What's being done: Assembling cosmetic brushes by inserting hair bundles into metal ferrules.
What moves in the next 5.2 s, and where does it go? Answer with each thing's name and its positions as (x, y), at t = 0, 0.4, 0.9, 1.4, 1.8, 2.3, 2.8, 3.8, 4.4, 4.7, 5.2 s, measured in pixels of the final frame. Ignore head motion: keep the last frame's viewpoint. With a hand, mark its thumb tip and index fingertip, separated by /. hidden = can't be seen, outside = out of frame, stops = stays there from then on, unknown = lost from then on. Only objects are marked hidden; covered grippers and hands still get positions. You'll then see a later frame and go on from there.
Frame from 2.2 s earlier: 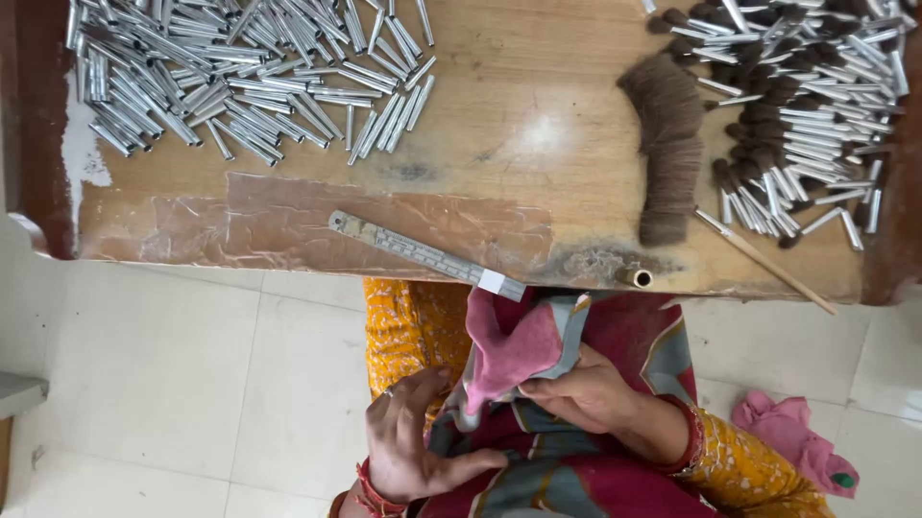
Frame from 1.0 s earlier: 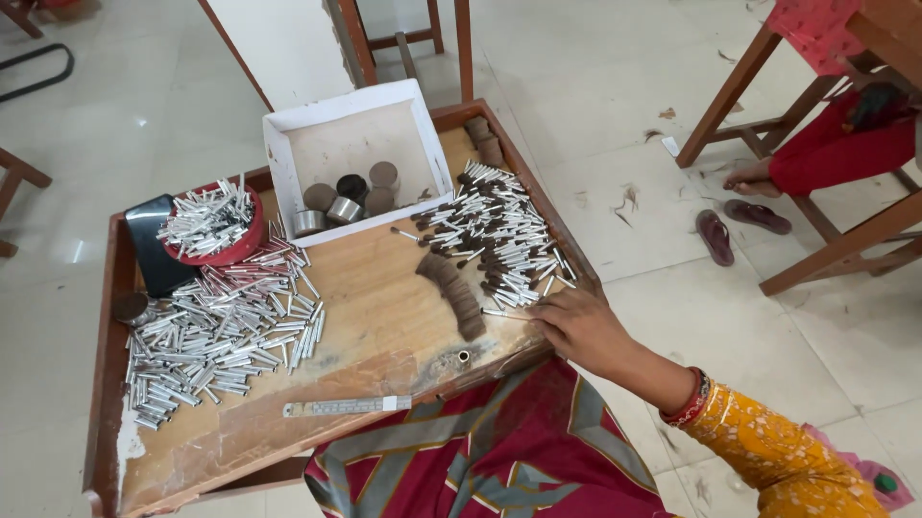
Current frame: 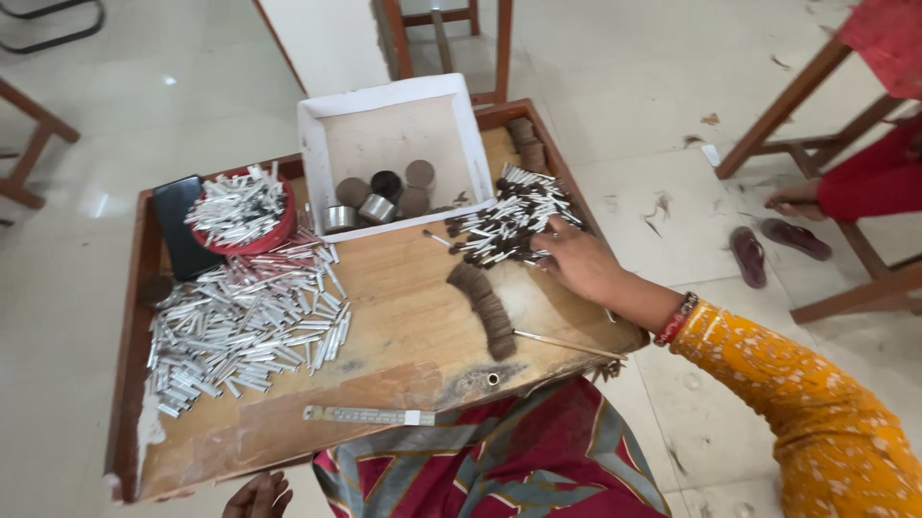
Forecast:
wooden stick with metal tip: (568, 344) (568, 344) (551, 318) (556, 283) stops
right hand: (541, 268)/(538, 249) (542, 275)/(538, 246) (555, 326)/(561, 321) (558, 292)/(556, 283) (528, 306)/(511, 285) (507, 268)/(486, 247) (491, 391)/(473, 370) (521, 288)/(498, 261) (537, 316)/(507, 270) (550, 359)/(519, 300) (547, 369)/(514, 361)

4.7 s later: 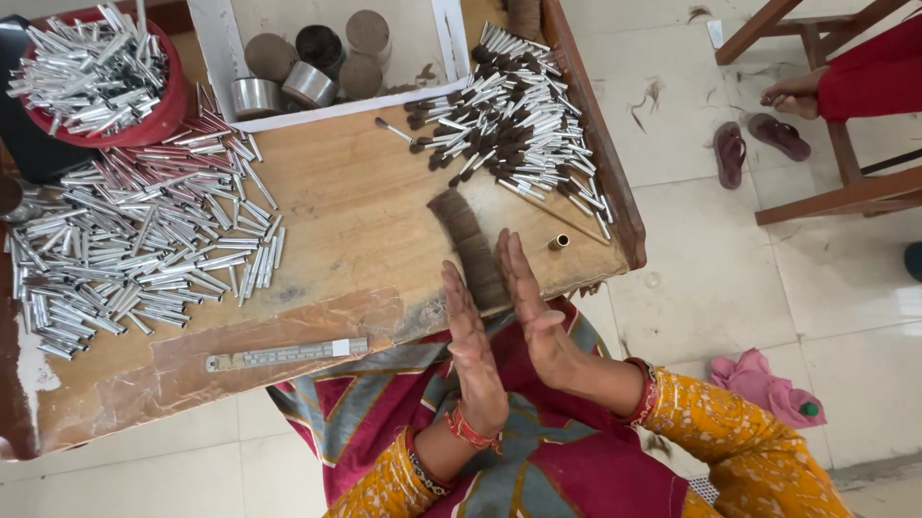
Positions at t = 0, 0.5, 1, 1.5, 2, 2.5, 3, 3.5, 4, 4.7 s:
small brass cylinder mould: (559, 242) (559, 242) (559, 242) (559, 242) (559, 242) (559, 242) (559, 242) (559, 242) (559, 242) (563, 276)
small tuft of brown hair: hidden hidden hidden (498, 297) (496, 303) (494, 305) (488, 320) (510, 342) (528, 343) (580, 289)
left hand: (453, 346)/(444, 276) (485, 269)/(447, 183) (484, 275)/(436, 179) (494, 287)/(452, 183) (488, 284)/(458, 188) (486, 277)/(458, 190) (468, 328)/(462, 315) (493, 344)/(493, 342) (518, 344)/(520, 346) (560, 287)/(562, 261)
right hand: (557, 316)/(516, 235) (538, 310)/(503, 302) (531, 305)/(502, 293) (515, 306)/(501, 296) (520, 312)/(505, 302) (517, 310)/(504, 301) (518, 334)/(504, 311) (515, 358)/(505, 325) (547, 344)/(539, 336) (591, 305)/(588, 298)

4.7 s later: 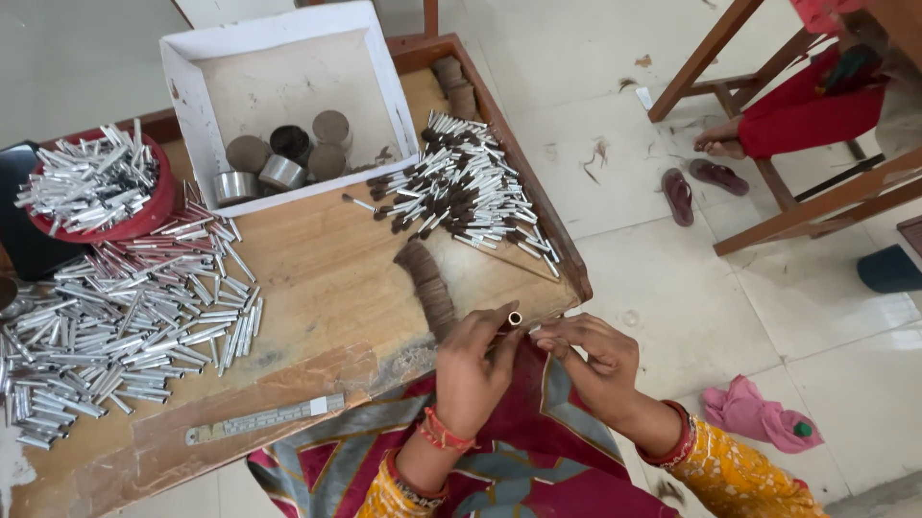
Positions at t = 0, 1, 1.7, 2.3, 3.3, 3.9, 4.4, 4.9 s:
small brass cylinder mould: (513, 319) (427, 393) (433, 394) (436, 364) (432, 367) stops
small tuft of brown hair: (532, 329) (439, 386) (442, 388) (440, 362) (436, 365) stops
silver metal ferrule: hidden hidden hidden hidden (245, 343) (264, 322) stops
left hand: (512, 330)/(509, 306) (429, 406)/(415, 386) (438, 406)/(406, 370) (259, 319)/(254, 321) (236, 356)/(231, 354) (242, 365)/(239, 353) (427, 390)/(405, 369) (433, 377)/(410, 363)
right hand: (544, 344)/(539, 337) (451, 407)/(436, 370) (450, 407)/(432, 371) (443, 371)/(434, 350) (439, 373)/(425, 353) (436, 373)/(425, 353) (440, 374)/(425, 353) (447, 379)/(428, 354)

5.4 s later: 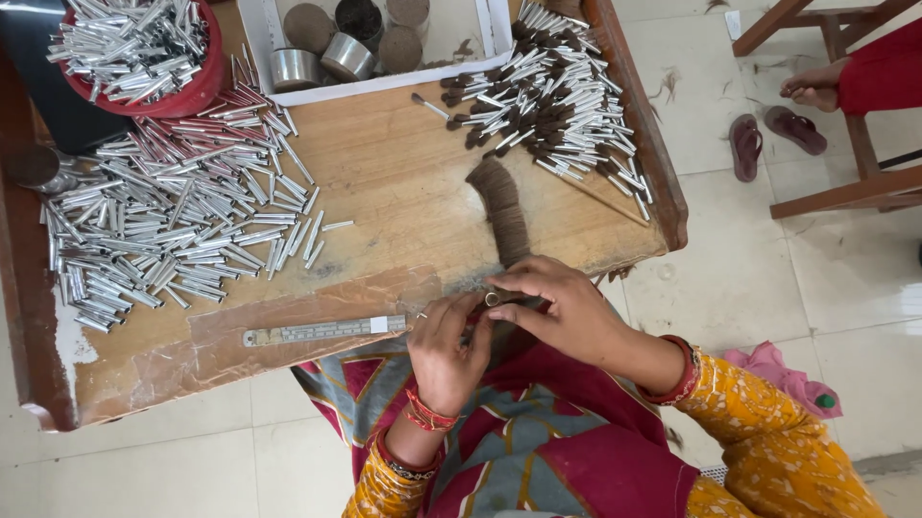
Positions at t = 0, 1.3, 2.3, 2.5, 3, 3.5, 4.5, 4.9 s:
small tuft of brown hair: (491, 299) (495, 347) (497, 356) (500, 352) (511, 345) (504, 335) (497, 355) (498, 341)
silver metal ferrule: hidden (499, 355) (492, 359) (468, 325) (402, 236) stops
silver metal ferrule: hidden hidden hidden hidden hidden (444, 306) (497, 360) (491, 340)
left hand: (486, 312)/(479, 293) (493, 353)/(501, 350) (497, 362)/(498, 358) (470, 347)/(474, 343) (314, 256)/(303, 250) (434, 316)/(440, 286) (480, 349)/(479, 344) (477, 342)/(471, 337)
right hand: (500, 316)/(488, 282) (515, 352)/(505, 341) (520, 373)/(504, 357) (523, 361)/(508, 350) (527, 352)/(515, 342) (528, 343)/(512, 332) (514, 364)/(506, 348) (512, 352)/(497, 334)

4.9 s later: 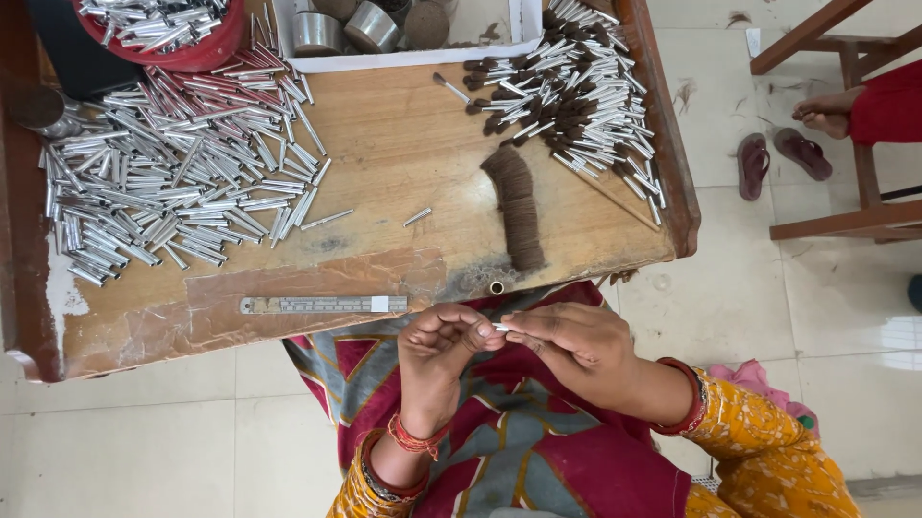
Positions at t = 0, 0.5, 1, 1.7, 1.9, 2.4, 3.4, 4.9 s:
wooden stick with metal tip: (606, 193) (606, 193) (606, 193) (606, 193) (606, 193) (606, 193) (569, 317) (602, 229)
small tuft of brown hair: (507, 328) (508, 336) (515, 338) (518, 330) (518, 328) (513, 323) hidden (504, 296)
silver metal ferrule: (498, 327) (502, 333) (507, 337) (502, 329) (501, 328) (489, 317) (471, 284) (499, 311)
left hand: (484, 328)/(478, 322) (486, 333)/(480, 326) (490, 340)/(482, 328) (485, 336)/(479, 327) (486, 335)/(480, 327) (489, 326)/(488, 309) (465, 290)/(457, 281) (506, 320)/(499, 307)
right hand: (521, 340)/(509, 320) (516, 354)/(507, 318) (522, 355)/(510, 326) (514, 366)/(515, 317) (517, 365)/(519, 314) (544, 304)/(549, 282) (561, 315)/(539, 297) (508, 302)/(508, 297)

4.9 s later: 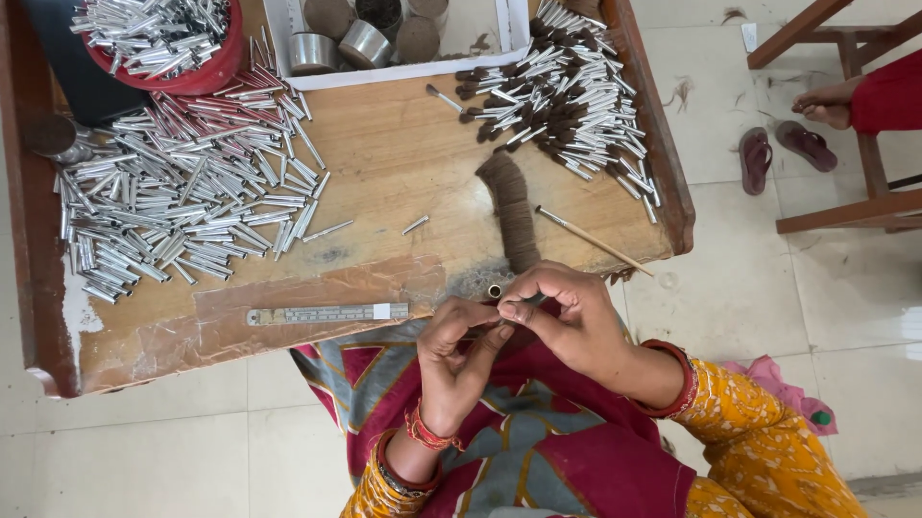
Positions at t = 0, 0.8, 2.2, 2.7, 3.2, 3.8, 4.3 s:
steel ruler with white tape: (327, 314) (329, 309) (350, 310) stops
small tuft of brown hair: (504, 305) (449, 329) (433, 329) (488, 329) (540, 291) (586, 179) (586, 179)
silver metal ferrule: (500, 319) (464, 329) (452, 337) (489, 344) (570, 282) (606, 166) (606, 166)
left hand: (507, 329)/(500, 316) (397, 329)/(384, 315) (443, 352)/(422, 333) (487, 356)/(483, 339) (521, 317)/(520, 294) (528, 245)/(531, 237) (531, 258)/(526, 234)
right hand: (507, 311)/(508, 306) (475, 340)/(462, 322) (454, 344)/(458, 333) (504, 332)/(496, 323) (575, 274)/(574, 269) (577, 278)/(546, 263) (555, 279)/(545, 264)

